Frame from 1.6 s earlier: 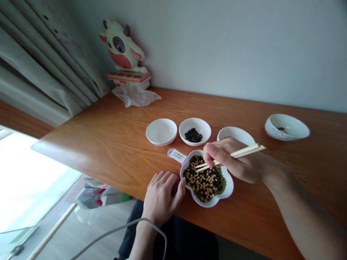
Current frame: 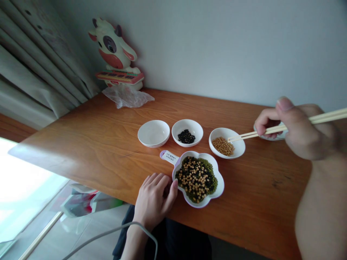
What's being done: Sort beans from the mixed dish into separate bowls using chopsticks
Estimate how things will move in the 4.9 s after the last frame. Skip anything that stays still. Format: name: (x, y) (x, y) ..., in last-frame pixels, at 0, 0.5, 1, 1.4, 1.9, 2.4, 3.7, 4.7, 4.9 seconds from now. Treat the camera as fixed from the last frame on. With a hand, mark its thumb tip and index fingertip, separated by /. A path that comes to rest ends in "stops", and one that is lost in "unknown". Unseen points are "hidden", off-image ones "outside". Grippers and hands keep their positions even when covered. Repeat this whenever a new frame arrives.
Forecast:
pair of wooden chopsticks: (286, 126) (295, 124) (272, 146) (227, 156) (220, 156) (219, 156) (219, 156) (224, 155) (251, 144)
right hand: (278, 103)/(263, 134) (271, 106)/(264, 134) (230, 133)/(233, 161) (202, 148)/(209, 167) (197, 148)/(205, 165) (196, 149)/(205, 165) (195, 150)/(205, 167) (200, 147)/(208, 166) (223, 131)/(224, 158)

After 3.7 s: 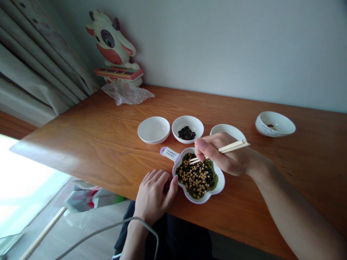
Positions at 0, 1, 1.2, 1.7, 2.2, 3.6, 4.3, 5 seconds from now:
pair of wooden chopsticks: (220, 152) (225, 150) (254, 138) (305, 119) (305, 126) (219, 145) (214, 151) (210, 148)
right hand: (196, 145)/(205, 163) (201, 142)/(208, 162) (225, 125)/(225, 153) (311, 87)/(277, 125) (313, 90)/(274, 132) (195, 140)/(207, 156) (185, 148)/(200, 163) (186, 141)/(200, 160)

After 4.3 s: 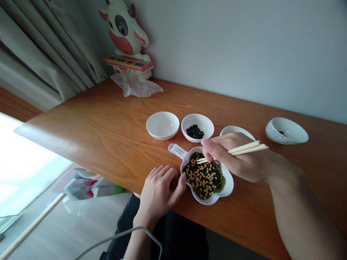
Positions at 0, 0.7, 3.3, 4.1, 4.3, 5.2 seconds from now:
pair of wooden chopsticks: (232, 153) (227, 149) (294, 127) (244, 143) (240, 143) (270, 137)
right hand: (203, 147)/(213, 163) (204, 140)/(213, 161) (288, 104)/(274, 126) (218, 137)/(226, 155) (216, 139)/(224, 155) unknown

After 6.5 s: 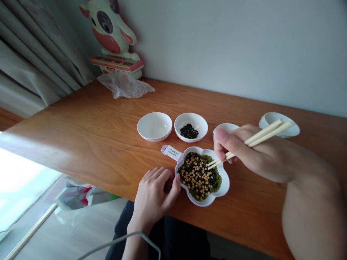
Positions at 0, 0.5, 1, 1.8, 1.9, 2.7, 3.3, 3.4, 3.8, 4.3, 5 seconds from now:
pair of wooden chopsticks: (248, 144) (230, 149) (234, 160) (230, 162) (228, 162) (221, 157) (218, 159) (219, 160) (219, 161) (223, 162) (221, 163)
right hand: (217, 141)/(225, 161) (204, 146)/(220, 163) (197, 160)/(213, 179) (193, 163)/(211, 179) (192, 163)/(211, 179) (189, 157)/(206, 174) (188, 158)/(203, 174) (187, 158)/(203, 175) (186, 160)/(202, 176) (187, 160)/(206, 176) (187, 161)/(206, 177)

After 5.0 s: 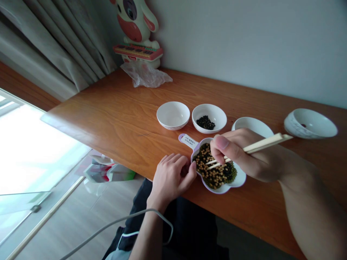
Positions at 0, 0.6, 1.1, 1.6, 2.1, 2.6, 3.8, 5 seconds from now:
pair of wooden chopsticks: (248, 151) (248, 151) (247, 151) (246, 152) (247, 151) (246, 153) (284, 139) outside
left hand: (195, 164)/(186, 174) (195, 164)/(187, 173) (195, 164)/(186, 173) (195, 164)/(186, 173) (195, 165)/(186, 173) (195, 164)/(186, 173) (195, 164)/(186, 174) (175, 159)/(177, 174)
right hand: (212, 145)/(227, 164) (212, 146)/(227, 165) (210, 146)/(227, 164) (210, 145)/(227, 163) (212, 144)/(227, 164) (210, 147)/(228, 164) (246, 124)/(248, 154) outside/(329, 118)

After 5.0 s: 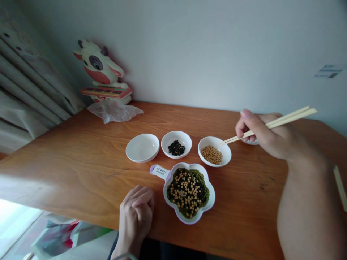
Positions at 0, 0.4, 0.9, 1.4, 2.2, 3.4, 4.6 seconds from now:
pair of wooden chopsticks: (268, 126) (262, 130) (212, 163) (212, 160) (204, 161) (199, 162) (198, 163)
left hand: (141, 200)/(151, 214) (142, 193)/(158, 209) (160, 186)/(161, 195) (160, 187)/(155, 168) (161, 188)/(153, 166) stops
right hand: (242, 116)/(245, 137) (237, 124)/(238, 140) (184, 166)/(202, 173) (183, 160)/(199, 171) (180, 159)/(194, 172) (176, 158)/(192, 172) (176, 159)/(194, 173)

